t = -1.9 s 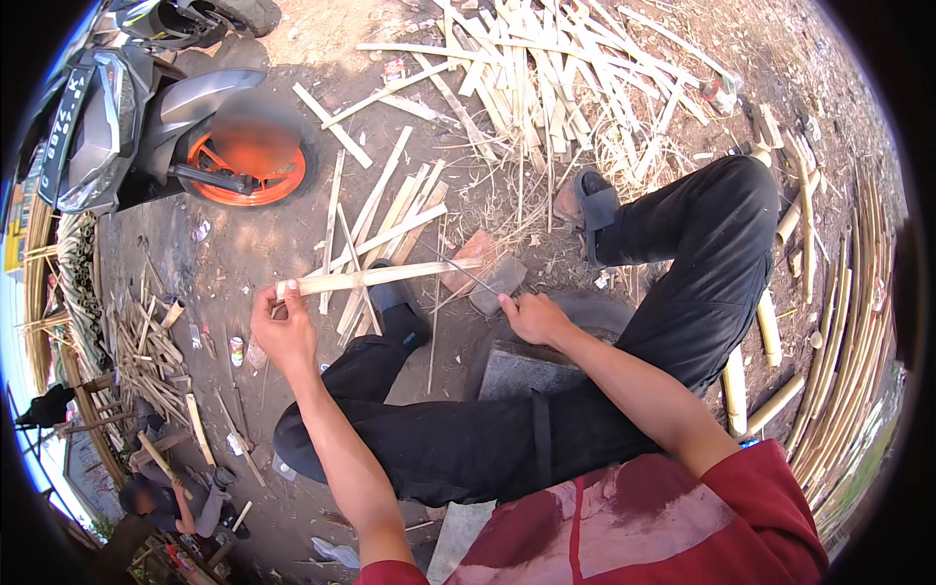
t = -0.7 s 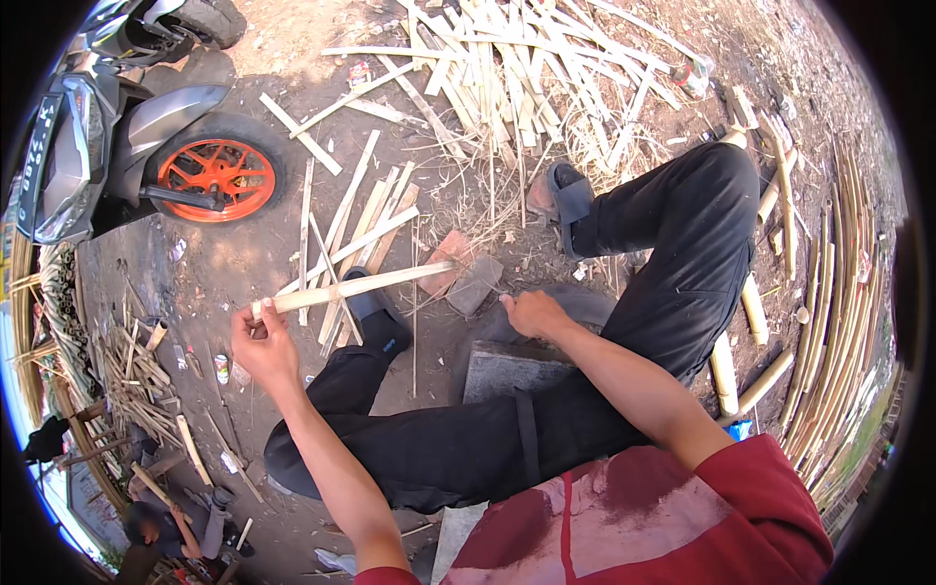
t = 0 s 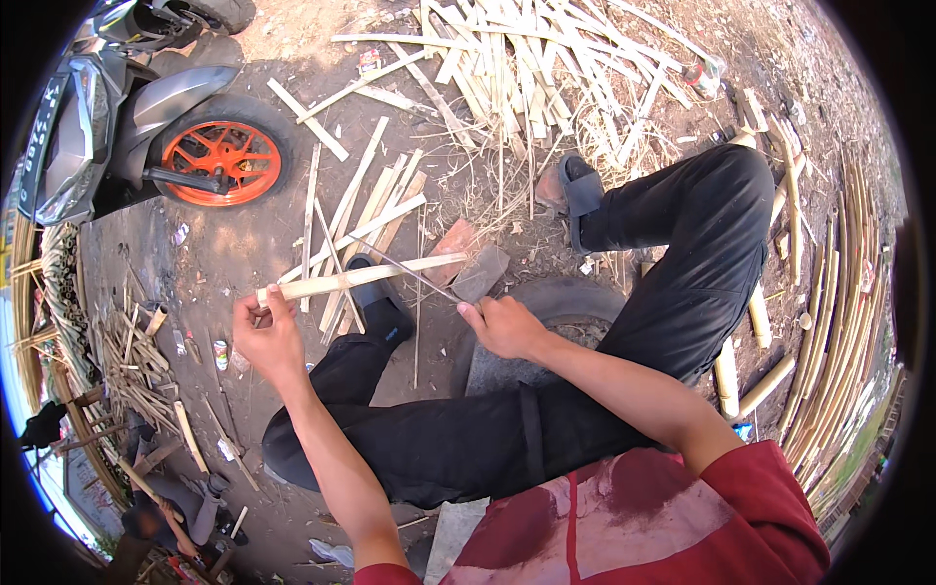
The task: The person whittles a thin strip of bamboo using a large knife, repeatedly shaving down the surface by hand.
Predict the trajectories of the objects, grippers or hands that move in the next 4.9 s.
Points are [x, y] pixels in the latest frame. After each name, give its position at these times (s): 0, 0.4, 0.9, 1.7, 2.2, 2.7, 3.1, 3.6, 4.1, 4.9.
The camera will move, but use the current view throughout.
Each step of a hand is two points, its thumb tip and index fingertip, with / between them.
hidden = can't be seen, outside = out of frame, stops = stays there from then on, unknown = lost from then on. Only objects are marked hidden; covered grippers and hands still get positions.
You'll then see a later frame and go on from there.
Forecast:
large knife with wooden handle: [424, 279] [455, 282] [424, 264] [365, 267] [419, 257] [445, 259] [471, 255] [468, 262] [485, 261] [534, 123]
pale bamboo strip: [363, 275] [365, 275] [364, 267] [360, 265] [358, 266] [357, 272] [351, 266] [358, 261] [273, 266] [329, 216]
left hand: [269, 285]/[268, 299] [276, 284]/[276, 298] [285, 281]/[284, 298] [274, 281]/[275, 295] [273, 280]/[274, 292] [263, 287]/[266, 301] [270, 281]/[271, 293] [273, 271]/[274, 281] [178, 357]/[184, 362] [271, 315]/[275, 314]
right hand: [469, 306]/[487, 326] [482, 297]/[501, 318] [457, 285]/[480, 310] [409, 294]/[436, 309] [459, 281]/[479, 301] [475, 276]/[494, 296] [492, 276]/[510, 292] [495, 284]/[512, 299] [512, 281]/[531, 297] [570, 163]/[580, 207]

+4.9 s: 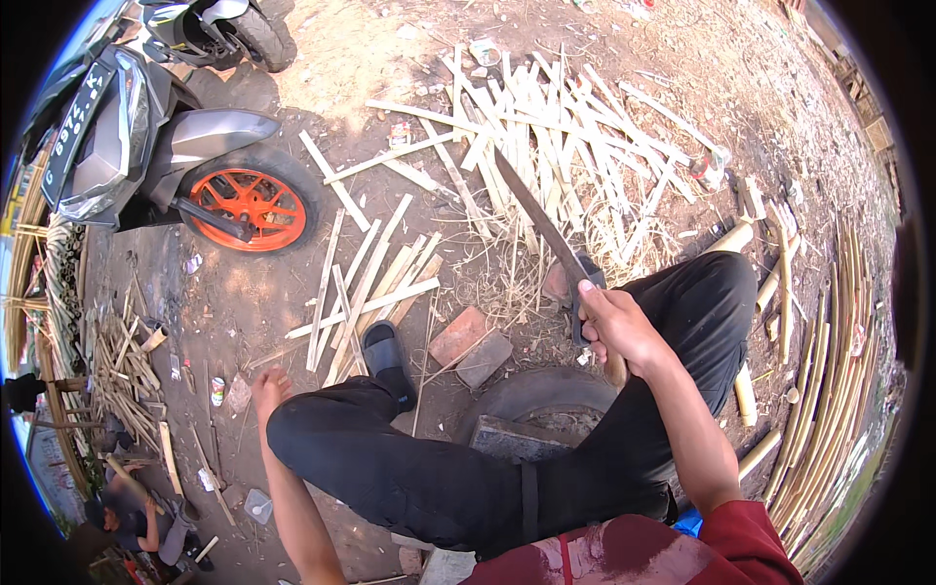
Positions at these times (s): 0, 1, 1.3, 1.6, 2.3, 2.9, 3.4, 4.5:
large knife with wooden handle: [556, 241] [600, 189] [609, 187] [616, 187] [630, 193] [598, 193] [589, 201] [438, 288]
tan bamboo strip: [455, 174] [455, 174] [455, 174] [456, 179] [396, 155] [492, 182] [508, 215] [468, 359]
left hand: [278, 371]/[282, 371] [484, 229]/[468, 232] [482, 230]/[469, 232] [497, 231]/[484, 237] [392, 152]/[380, 153] [513, 197]/[503, 189] [535, 240]/[528, 203] [470, 366]/[466, 353]
right hand: [583, 282]/[586, 320] [615, 248]/[610, 275] [618, 251]/[614, 269] [623, 244]/[619, 260] [624, 250]/[620, 261] [573, 255]/[582, 272] [568, 260]/[579, 278] [522, 385]/[523, 406]

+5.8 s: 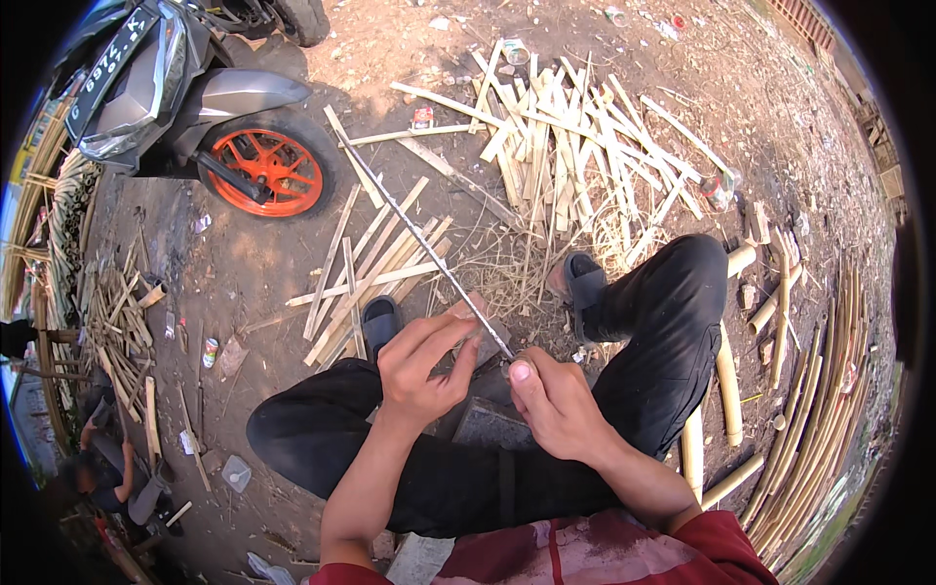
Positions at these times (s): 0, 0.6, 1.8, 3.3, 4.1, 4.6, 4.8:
large knife with wooden handle: [443, 268] [446, 271] [491, 328] [482, 294] [466, 302] [465, 298] [476, 312]
tan bamboo strip: [471, 335] [472, 329] hidden [491, 299] [440, 290] [430, 287] [442, 282]
left hand: [472, 338]/[468, 323] [471, 337]/[474, 321] [496, 215]/[557, 155] [469, 279]/[466, 268] [392, 271]/[387, 262] [377, 264]/[370, 255] [390, 255]/[382, 246]
right hand: [515, 368]/[521, 382] [515, 366]/[528, 383] [522, 347]/[542, 374] [500, 349]/[509, 350] [501, 351]/[502, 350] [498, 346]/[500, 341] [499, 354]/[499, 350]

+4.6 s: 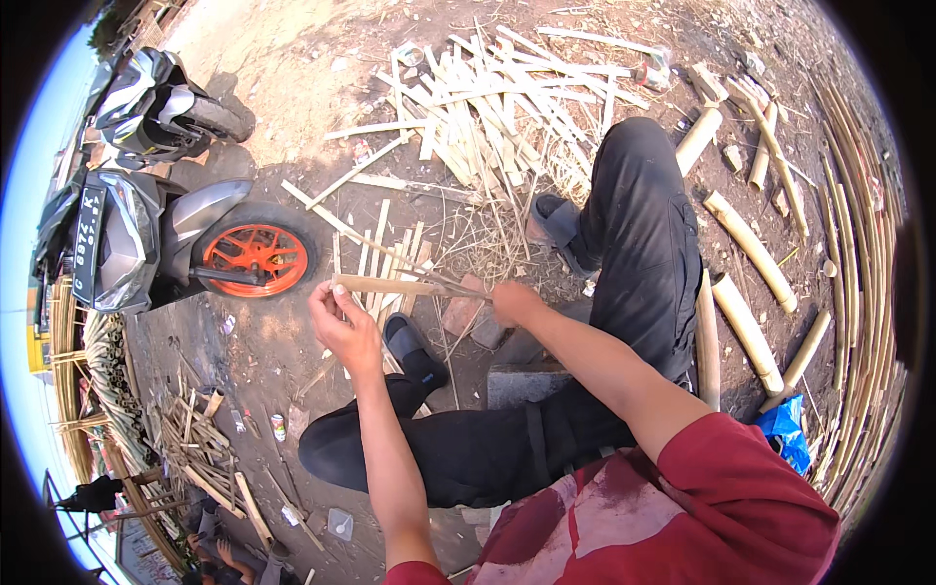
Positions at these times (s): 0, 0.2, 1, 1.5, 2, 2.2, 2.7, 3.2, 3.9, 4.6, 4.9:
large knife with wooden handle: [450, 282] [467, 290] [419, 256] [393, 256] [359, 259] [357, 260] [352, 265] [355, 273] [410, 289] [370, 264] [403, 265]
tan bamboo strip: [389, 285] [396, 277] [404, 285] [395, 287] [400, 295] [402, 297] [411, 297] [420, 295] [411, 290] [403, 285] [415, 286]
left hand: [338, 286]/[332, 282] [343, 275]/[337, 271] [366, 299]/[356, 286] [387, 299]/[368, 282] [403, 302]/[391, 294] [402, 305]/[391, 295] [401, 306]/[391, 299] [408, 303]/[399, 300] [349, 223]/[335, 165] [402, 295]/[384, 287] [404, 290]/[394, 289]
right hand: [498, 312]/[500, 306] [503, 319]/[504, 315] [445, 297]/[459, 306] [429, 309]/[453, 327] [433, 304]/[464, 339] [433, 307]/[463, 345] [428, 310]/[462, 336] [431, 310]/[469, 326] [439, 294]/[471, 309] [438, 292]/[460, 294] [450, 295]/[475, 313]

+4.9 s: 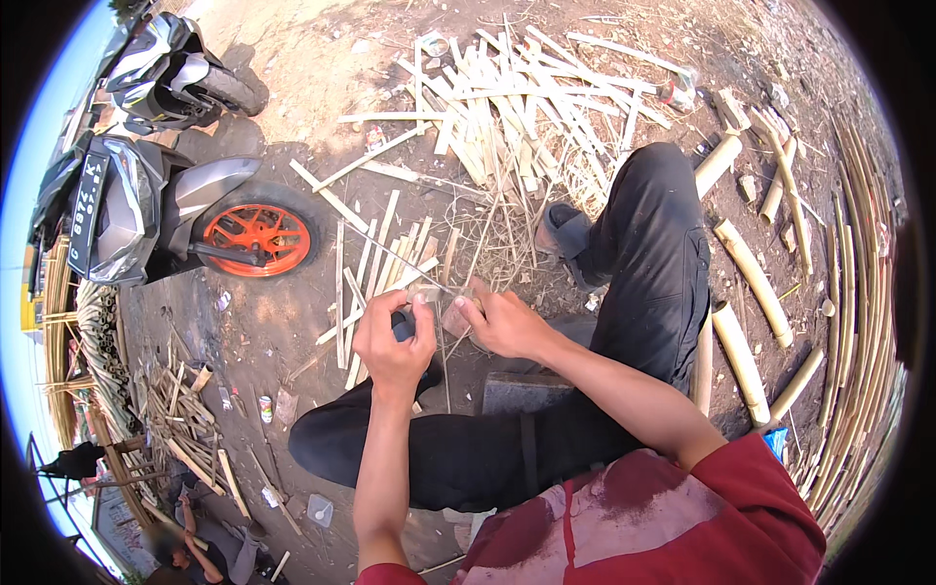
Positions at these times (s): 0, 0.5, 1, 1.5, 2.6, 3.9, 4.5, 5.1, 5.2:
large knife with wooden handle: [414, 268] [447, 290] [353, 287] [440, 291] [423, 288] [411, 293] [405, 293] [436, 294] [426, 292]
tan bamboo strip: [427, 294] [406, 291] [413, 300] [408, 308] [406, 306] [402, 315] [417, 295] stops
left hand: [415, 296]/[405, 295] [381, 300]/[372, 299] [377, 322]/[367, 319] [373, 328]/[363, 322] [364, 329]/[355, 323] [354, 337]/[345, 329] [345, 300]/[358, 324] [326, 308]/[347, 330] [319, 304]/[341, 324]
right hand: [460, 303]/[482, 322] [484, 315]/[504, 339] [435, 329]/[458, 354] [471, 315]/[494, 342] [458, 317]/[479, 346] [449, 317]/[472, 339] [453, 323]/[475, 346] [464, 324]/[492, 349] [462, 319]/[491, 342]

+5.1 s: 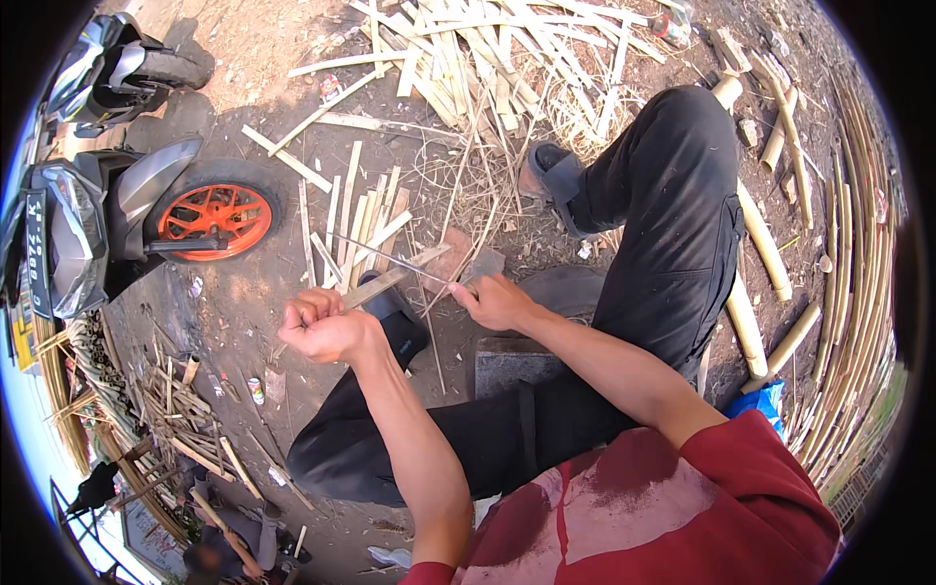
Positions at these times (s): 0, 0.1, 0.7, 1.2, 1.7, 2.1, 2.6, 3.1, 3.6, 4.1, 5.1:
large knife with wooden handle: [408, 265] [396, 263] [391, 247] [435, 264] [384, 255] [397, 245] [385, 267] [448, 266] [472, 261] [464, 270] [501, 142]
tan bamboo strip: [389, 278] [382, 275] [385, 267] [374, 267] [373, 271] [378, 261] [377, 271] [360, 280] [378, 270] [366, 291] [380, 339]
left hand: [281, 314]/[309, 334] [272, 311]/[301, 329] [287, 269]/[314, 291] [257, 283]/[280, 295] [258, 297]/[282, 295] [273, 297]/[298, 308] [262, 307]/[287, 319] [251, 308]/[273, 310] [258, 298]/[277, 303] [243, 334]/[262, 350] [221, 475]/[244, 487]
right hand: [443, 297]/[477, 318] [440, 291]/[475, 311] [447, 282]/[470, 300] [454, 276]/[474, 301] [426, 282]/[452, 300] [425, 285]/[454, 309] [442, 286]/[466, 305] [469, 281]/[493, 298] [486, 280]/[509, 298] [491, 288]/[508, 305] [477, 211]/[488, 218]

